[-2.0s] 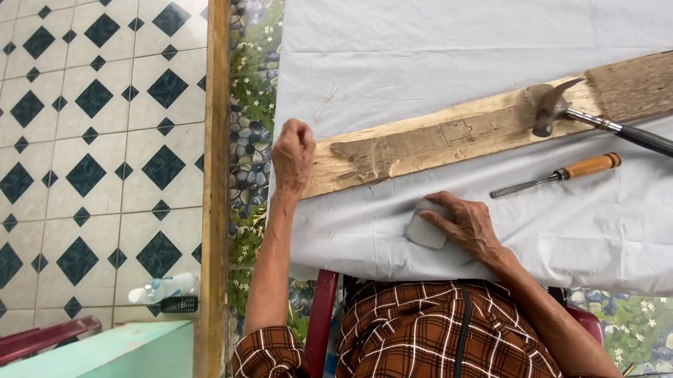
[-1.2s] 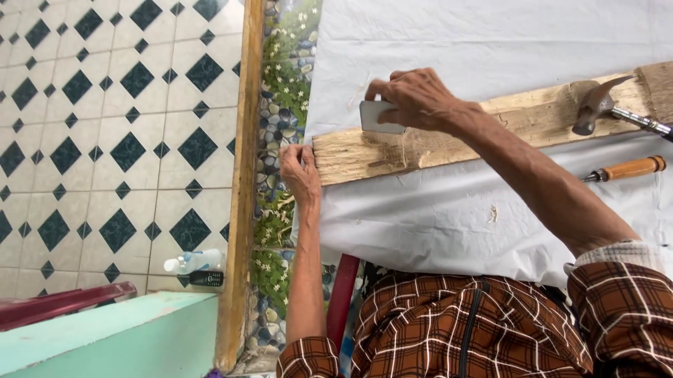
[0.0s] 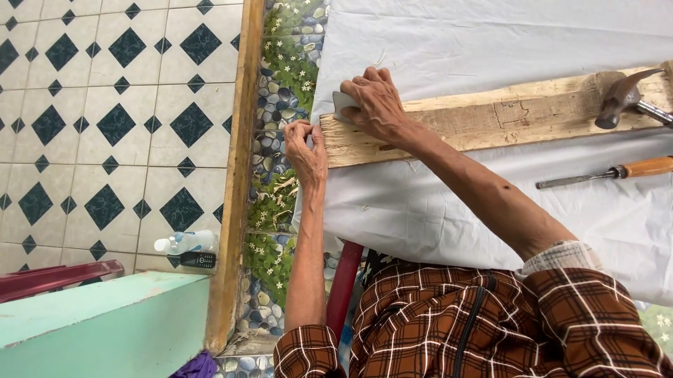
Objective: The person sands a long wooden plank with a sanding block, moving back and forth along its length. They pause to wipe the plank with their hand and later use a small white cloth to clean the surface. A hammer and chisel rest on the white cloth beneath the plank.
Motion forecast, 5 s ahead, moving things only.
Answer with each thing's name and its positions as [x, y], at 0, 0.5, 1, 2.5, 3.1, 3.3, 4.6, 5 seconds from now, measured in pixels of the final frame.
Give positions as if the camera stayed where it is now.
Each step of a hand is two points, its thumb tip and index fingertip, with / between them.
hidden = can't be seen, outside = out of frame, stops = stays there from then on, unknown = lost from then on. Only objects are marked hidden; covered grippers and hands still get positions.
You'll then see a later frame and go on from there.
gray sanding block: [350, 108] [359, 115] [356, 113] [337, 113] [351, 114] [360, 112] [352, 118] [360, 121]
left hand: [315, 127]/[316, 135] [318, 130]/[315, 135] [320, 128]/[316, 132] [310, 141]/[317, 133] [316, 131]/[318, 127] [317, 131]/[319, 128] [307, 141]/[318, 125] [307, 141]/[318, 126]
right hand: [350, 111]/[351, 100] [350, 121]/[358, 108] [355, 116]/[360, 107] [337, 117]/[340, 109] [349, 117]/[351, 105] [354, 118]/[359, 104] [345, 121]/[353, 114] [353, 127]/[362, 114]

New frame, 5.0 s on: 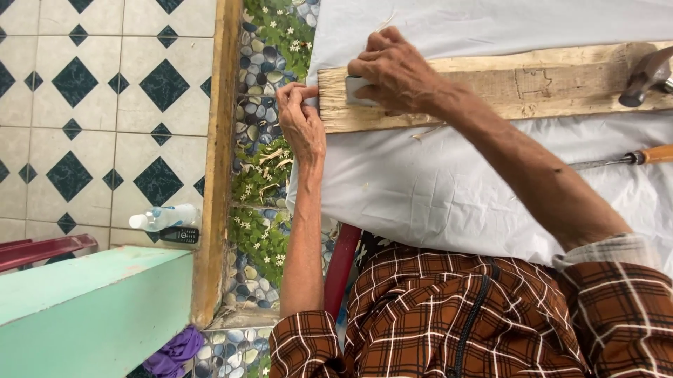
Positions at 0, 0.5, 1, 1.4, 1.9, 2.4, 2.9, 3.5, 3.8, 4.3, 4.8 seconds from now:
gray sanding block: [364, 90] [358, 97] [352, 71] [426, 169] [438, 167] [444, 166] [442, 166] stops
left hand: [303, 111]/[315, 95] [302, 113]/[314, 92] [312, 91]/[314, 90] [335, 88]/[315, 69] [317, 90]/[317, 73] [322, 88]/[317, 72] [325, 87]/[319, 72] [320, 87]/[319, 72] [317, 88]/[318, 72] [315, 87]/[315, 72] [321, 84]/[320, 66]
right hand: [355, 97]/[366, 83] [355, 105]/[361, 93] [345, 74]/[361, 69] [412, 172]/[425, 165] [421, 167]/[435, 160] [425, 166]/[441, 160] [426, 166]/[441, 160] [425, 166]/[440, 159] [426, 168]/[440, 162] [423, 168]/[439, 162] [418, 163]/[429, 159]

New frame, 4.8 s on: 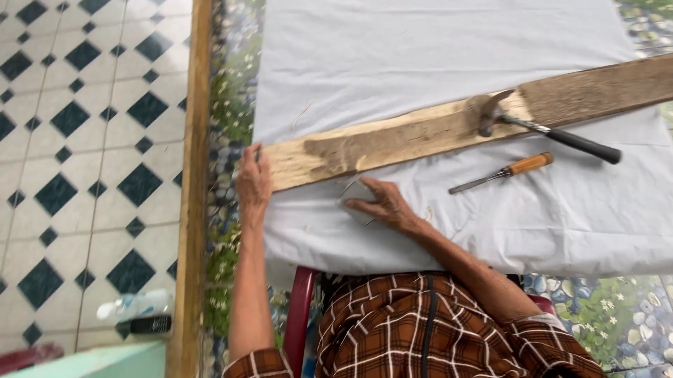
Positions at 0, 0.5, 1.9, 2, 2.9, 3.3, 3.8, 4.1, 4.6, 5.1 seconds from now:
gray sanding block: [361, 200] [341, 159] [295, 166] [290, 166] [273, 159] [274, 158] [286, 163] [278, 161] [278, 173] [290, 174]
left hand: [263, 157]/[261, 145] [250, 162]/[258, 146] [253, 152]/[257, 145] [256, 152]/[258, 145] [241, 155]/[258, 162] stops
right hand: [342, 202]/[353, 198] [331, 168]/[342, 153] [292, 164]/[296, 162] [289, 158]/[288, 160] [270, 165]/[276, 155] [274, 164]/[276, 153] [284, 172]/[287, 159] [279, 166]/[282, 157] [278, 178]/[284, 169] [289, 181]/[295, 172]

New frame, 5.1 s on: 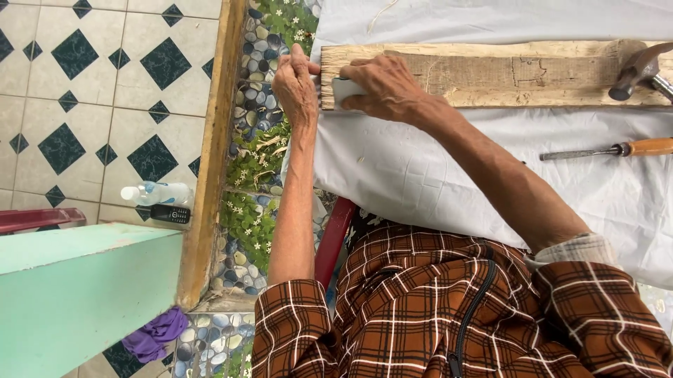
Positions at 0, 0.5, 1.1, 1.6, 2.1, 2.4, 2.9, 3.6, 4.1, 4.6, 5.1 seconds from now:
gray sanding block: [350, 92] [352, 79] [357, 50] [361, 29] [352, 27] [383, 32] [472, 48] stops
left hand: [295, 51]/[316, 72] [297, 51]/[316, 69] [320, 57]/[313, 69] [317, 61]/[312, 70] [307, 60]/[310, 71] [330, 59]/[312, 70] [314, 58]/[313, 64] [328, 61]/[326, 68] [307, 57]/[304, 69] [335, 83]/[332, 81] [315, 68]/[314, 72]
right hand: [347, 100]/[357, 91] [355, 83]/[361, 74] [354, 55]/[357, 40] [364, 42]/[365, 23] [359, 32]/[360, 25] [378, 40]/[383, 27] [458, 36]/[482, 34] [461, 40]/[487, 26] [462, 40]/[486, 29] [461, 40]/[487, 27] [461, 38]/[484, 35]

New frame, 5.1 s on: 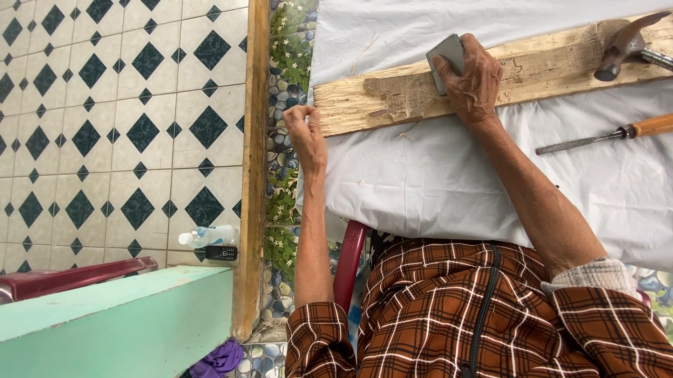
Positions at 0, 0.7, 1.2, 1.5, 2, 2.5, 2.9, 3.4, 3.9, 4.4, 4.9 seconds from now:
left hand: [311, 108]/[313, 112] [385, 119]/[365, 110] [361, 113]/[360, 112] [365, 116]/[361, 121] [368, 120]/[361, 124] stops

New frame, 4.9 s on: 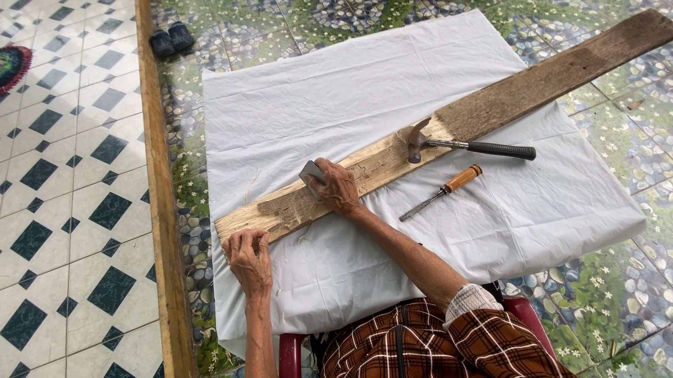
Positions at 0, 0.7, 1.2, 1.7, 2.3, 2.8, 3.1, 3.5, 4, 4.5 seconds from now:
left hand: [268, 232]/[263, 236] [224, 247]/[218, 246] [224, 241]/[222, 248] [218, 243]/[220, 250] [224, 243]/[224, 250] [223, 242]/[223, 248] [222, 242]/[221, 246] [224, 242]/[221, 241] stops

